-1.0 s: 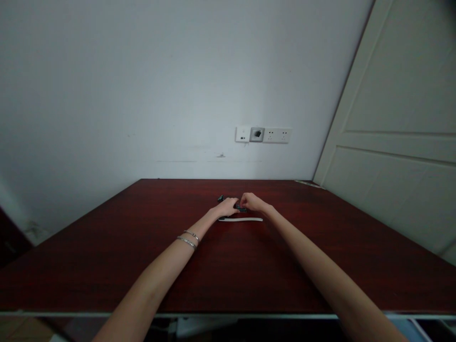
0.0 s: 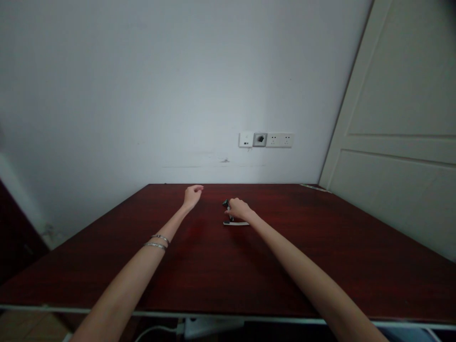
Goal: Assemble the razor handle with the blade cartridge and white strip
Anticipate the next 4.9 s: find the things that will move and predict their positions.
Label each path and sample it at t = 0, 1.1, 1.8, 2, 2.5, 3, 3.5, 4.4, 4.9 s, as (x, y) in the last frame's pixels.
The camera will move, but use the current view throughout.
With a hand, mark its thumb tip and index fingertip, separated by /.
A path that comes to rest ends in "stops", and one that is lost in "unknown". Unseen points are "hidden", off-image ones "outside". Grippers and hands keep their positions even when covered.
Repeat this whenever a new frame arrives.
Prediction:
grey and black razor handle: (230, 213) (282, 198) (294, 209) (294, 209) (298, 214) stops
clear blade cartridge case: (246, 212) (246, 212) (247, 211) (247, 210) (266, 208) (285, 203) (306, 211) hidden hidden
long white toothbrush-like strip: (241, 223) (241, 223) (241, 223) (241, 223) (241, 223) (241, 223) (246, 222) (256, 208) (264, 201)
black and teal razor head: (226, 203) (276, 191) (288, 202) stops
left hand: (200, 190)/(203, 188) (240, 218)/(239, 202) (245, 216)/(245, 201) (245, 215)/(247, 203) (265, 215)/(265, 197) (262, 216)/(260, 207) (252, 224)/(251, 221) (252, 209)/(254, 211) (257, 202)/(260, 200)
right hand: (226, 214)/(230, 210) (282, 202)/(285, 202) (297, 213)/(298, 213) (296, 212)/(297, 213) (276, 217)/(269, 202) (291, 211)/(286, 202) (314, 219)/(305, 209) (270, 212)/(271, 211) (277, 210)/(278, 213)

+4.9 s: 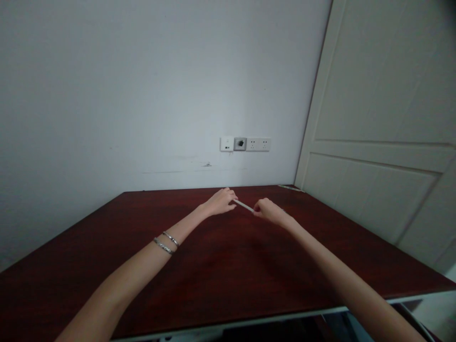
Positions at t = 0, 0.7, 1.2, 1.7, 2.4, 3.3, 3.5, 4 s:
long white toothbrush-like strip: (242, 204) (290, 211) (289, 212) stops
left hand: (235, 206)/(238, 203) (197, 205)/(198, 204) (190, 209)/(192, 208) (191, 217)/(190, 209) (191, 218)/(191, 214) stops
right hand: (255, 213)/(255, 215) (296, 217)/(298, 219) (292, 213)/(296, 213) (233, 210)/(235, 208) (224, 215)/(225, 211) stops

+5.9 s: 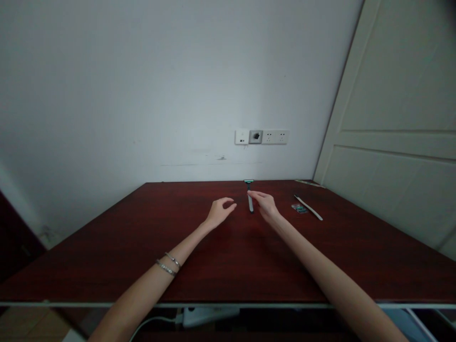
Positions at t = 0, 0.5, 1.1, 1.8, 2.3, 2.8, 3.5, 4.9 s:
grey and black razor handle: (250, 199) (238, 207) (216, 201) (214, 201) (212, 202) (212, 204) (215, 203) (221, 209)
long white toothbrush-like strip: (309, 206) (309, 206) (309, 206) (308, 207) (309, 207) (309, 207) (256, 196) (234, 210)
black and teal razor head: (249, 181) (233, 191) (213, 188) (210, 195) (213, 197) (215, 199) (219, 199) (223, 199)
left hand: (235, 205)/(234, 201) (242, 212)/(240, 216) (220, 204)/(218, 210) (210, 205)/(209, 206) (212, 208)/(210, 209) (213, 209)/(210, 211) (217, 208)/(214, 210) (223, 201)/(217, 208)
right hand: (249, 192)/(249, 193) (237, 202)/(236, 202) (269, 183)/(264, 188) (310, 211)/(317, 217) (310, 212)/(309, 214) (310, 212)/(305, 209) (256, 201)/(254, 199) (284, 203)/(281, 194)

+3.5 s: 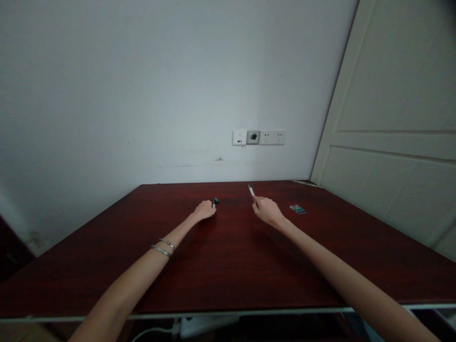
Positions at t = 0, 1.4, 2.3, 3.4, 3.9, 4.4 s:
clear blade cartridge case: (298, 209) hidden (295, 205) (243, 206) stops
long white toothbrush-like strip: (254, 198) (230, 216) stops
left hand: (215, 210)/(211, 213) (221, 203)/(215, 210) (215, 203)/(213, 210) (215, 208)/(214, 215) (220, 209)/(214, 215) (221, 213)/(217, 213)
right hand: (255, 203)/(253, 200) (283, 204)/(280, 195) (295, 210)/(293, 197) (241, 211)/(242, 196) (245, 201)/(246, 193) (243, 201)/(241, 195)

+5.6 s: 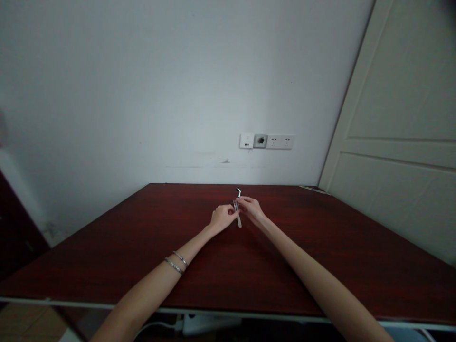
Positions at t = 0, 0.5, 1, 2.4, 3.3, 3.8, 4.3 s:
grey and black razor handle: (237, 202) (238, 202) (238, 205) (238, 213) (240, 212) (244, 207) (238, 197)
black and teal razor head: (239, 190) (240, 190) (240, 190) (232, 201) (223, 213) stops
left hand: (238, 211)/(235, 215) (238, 211)/(237, 213) (234, 204)/(233, 209) (229, 191)/(243, 198) (215, 192)/(227, 200) (220, 190)/(224, 194) (240, 208)/(240, 199)

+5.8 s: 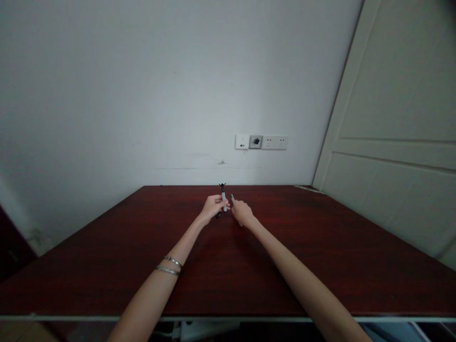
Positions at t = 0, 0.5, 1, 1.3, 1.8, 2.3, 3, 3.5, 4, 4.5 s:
grey and black razor handle: (224, 198) (225, 202) (226, 205) (225, 203) (226, 204) (227, 206) (226, 204) (225, 204) (229, 204) (228, 209)
long white toothbrush-like strip: (237, 208) (244, 192) (239, 196) (247, 194) (246, 195) (245, 196) (248, 196) (251, 197) (251, 196) (240, 193)
left hand: (230, 200)/(228, 202) (227, 208)/(227, 205) (229, 210)/(228, 207) (228, 209)/(228, 207) (228, 210)/(228, 207) (230, 211)/(229, 209) (228, 209)/(228, 207) (228, 209)/(228, 207) (230, 210)/(229, 208) (235, 212)/(231, 213)
right hand: (234, 207)/(234, 206) (246, 194)/(241, 190) (242, 197)/(237, 192) (249, 195)/(244, 191) (248, 197)/(243, 193) (247, 198)/(241, 192) (249, 199)/(243, 195) (251, 199)/(245, 195) (254, 198)/(248, 193) (243, 195)/(237, 190)

